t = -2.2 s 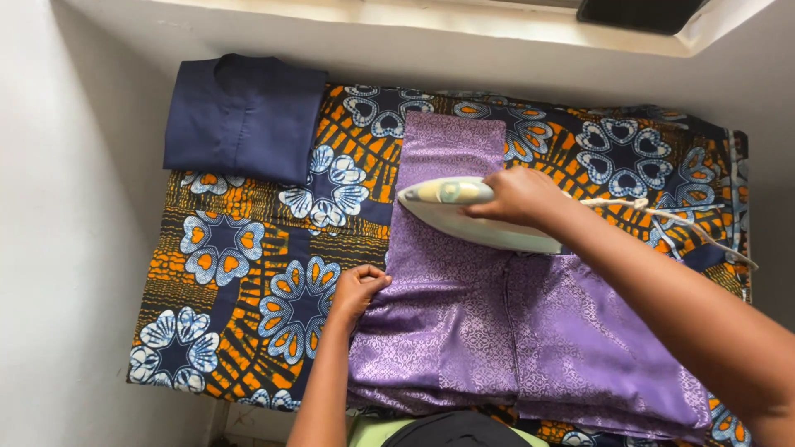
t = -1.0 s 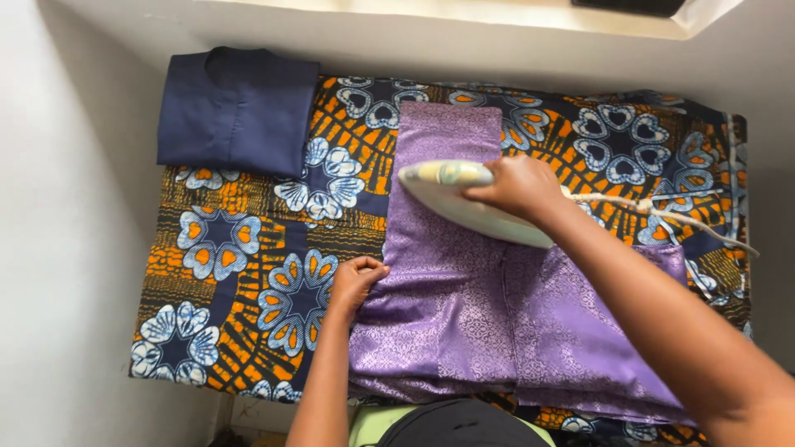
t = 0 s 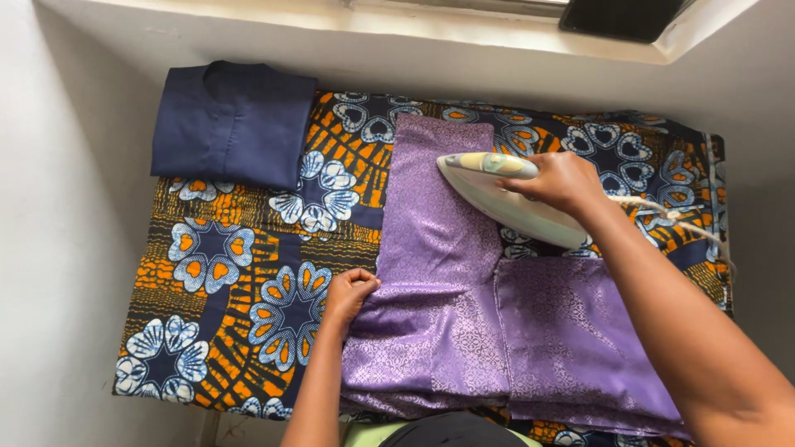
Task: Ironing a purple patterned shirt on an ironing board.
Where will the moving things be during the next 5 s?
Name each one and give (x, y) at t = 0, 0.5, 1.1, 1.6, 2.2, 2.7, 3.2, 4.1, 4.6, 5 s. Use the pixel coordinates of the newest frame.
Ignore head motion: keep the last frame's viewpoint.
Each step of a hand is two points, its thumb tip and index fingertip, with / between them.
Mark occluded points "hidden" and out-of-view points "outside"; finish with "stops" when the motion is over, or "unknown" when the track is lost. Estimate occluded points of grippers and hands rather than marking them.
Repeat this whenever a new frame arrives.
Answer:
white and grey steam iron: (509, 196) (473, 164) (491, 174) (471, 222) (434, 251) (430, 242) (430, 229) (477, 198) (493, 202) (553, 200)
left hand: (379, 283)/(377, 285) (380, 283)/(376, 284) (378, 284)/(377, 286) (377, 288)/(375, 289) (382, 307)/(376, 300) (381, 313)/(378, 310) (368, 293)/(369, 294) (440, 225)/(413, 190) stops
right hand: (499, 189)/(525, 174) (453, 143)/(484, 147) (476, 158)/(504, 165) (473, 228)/(479, 198) (430, 263)/(441, 233) (432, 256)/(434, 222) (417, 229)/(440, 206) (465, 175)/(500, 173) (475, 192)/(504, 177) (545, 197)/(562, 175)

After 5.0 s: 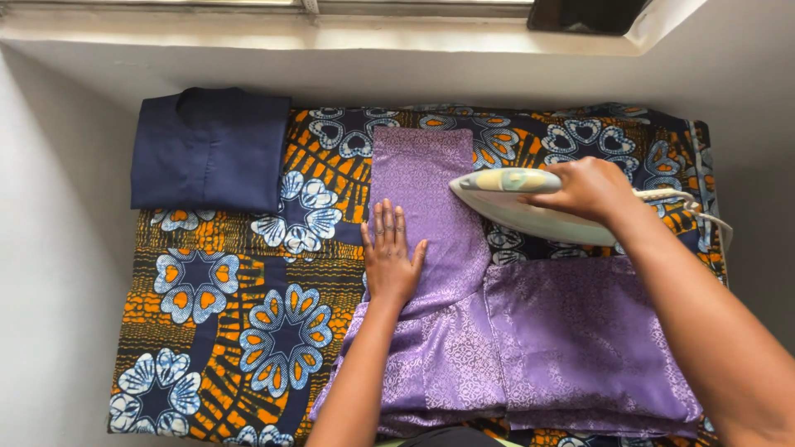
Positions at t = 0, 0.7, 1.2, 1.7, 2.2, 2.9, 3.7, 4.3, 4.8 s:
white and grey steam iron: (534, 205) (610, 186) (610, 186) (610, 186) (610, 186) (616, 188) (442, 266) (424, 269) (422, 301)
purple patterned shirt: (478, 320) (473, 309) (462, 294) (474, 277) (481, 281) (484, 286) (473, 303) (485, 329) (477, 329)
left hand: (424, 240)/(395, 207) (389, 149)/(370, 143) (378, 133)/(381, 125) (393, 130)/(377, 108) (396, 191)/(384, 184) (377, 225)/(366, 220) (360, 290)/(349, 280) (352, 291)/(345, 282) (346, 306)/(340, 293)
right hand: (525, 203)/(542, 178) (555, 145)/(571, 131) (450, 131)/(453, 130) (473, 119)/(489, 91) (599, 150)/(625, 127) (597, 163)/(629, 184) (419, 250)/(449, 244) (394, 258)/(429, 252) (398, 307)/(424, 285)

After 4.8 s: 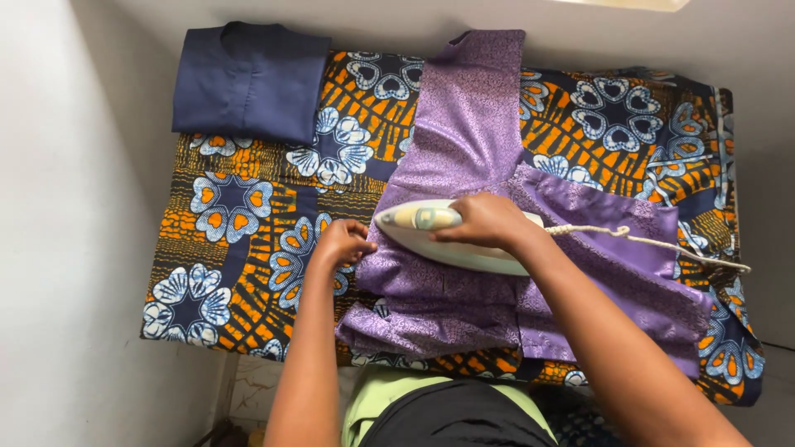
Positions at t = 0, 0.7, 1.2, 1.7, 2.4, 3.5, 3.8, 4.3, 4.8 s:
white and grey steam iron: (455, 237) (437, 236) (457, 232) (468, 232) (470, 216) (458, 207) (487, 253) (614, 158) (788, 112)
purple patterned shirt: (499, 281) (521, 226) (511, 288) (523, 213) (502, 187) (519, 214) (505, 216) (499, 245) (499, 245)
left hand: (375, 246)/(369, 234) (370, 257)/(363, 259) (370, 259)/(363, 258) (369, 257)/(361, 258) (384, 182)/(369, 182) (421, 115)/(421, 123) (420, 130)/(416, 129) (505, 226)/(494, 203) (522, 237)/(512, 204)
right hand: (433, 237)/(457, 224) (407, 236)/(436, 224) (430, 231)/(462, 219) (440, 222)/(469, 216) (451, 199)/(479, 198) (435, 189)/(468, 196) (456, 237)/(486, 234) (640, 197)/(633, 179) outside

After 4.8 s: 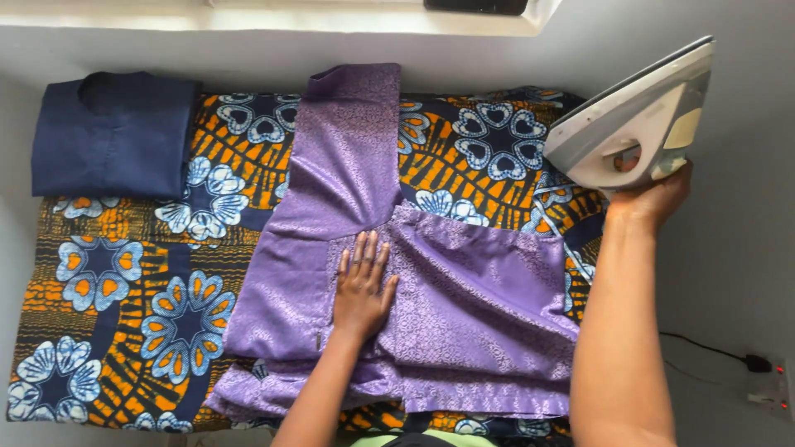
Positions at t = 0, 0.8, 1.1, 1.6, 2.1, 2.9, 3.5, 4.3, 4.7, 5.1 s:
white and grey steam iron: (634, 124) (624, 131) (624, 131) (624, 131) (624, 131) (624, 131) (624, 131) (624, 131) (624, 131) (614, 120)
purple patterned shirt: (400, 276) (400, 276) (392, 278) (389, 277) (378, 230) (376, 238) (385, 239) (386, 242) (387, 244) (376, 247)
left hand: (396, 275)/(384, 242) (358, 263)/(347, 241) (296, 241)/(259, 226) (267, 220)/(260, 206) (248, 123)/(229, 106) (331, 281)/(316, 265) (337, 365)/(349, 338) (247, 282)/(214, 284) (252, 280)/(246, 275) (245, 301)/(232, 287)
right hand: (684, 152)/(666, 144) (627, 193)/(626, 191) (544, 257)/(569, 249) (546, 237)/(546, 222) (539, 121)/(559, 100) (527, 266)/(549, 252) (540, 311)/(566, 302) (533, 298)/(563, 287) (552, 268)/(579, 254) (606, 149)/(637, 126)

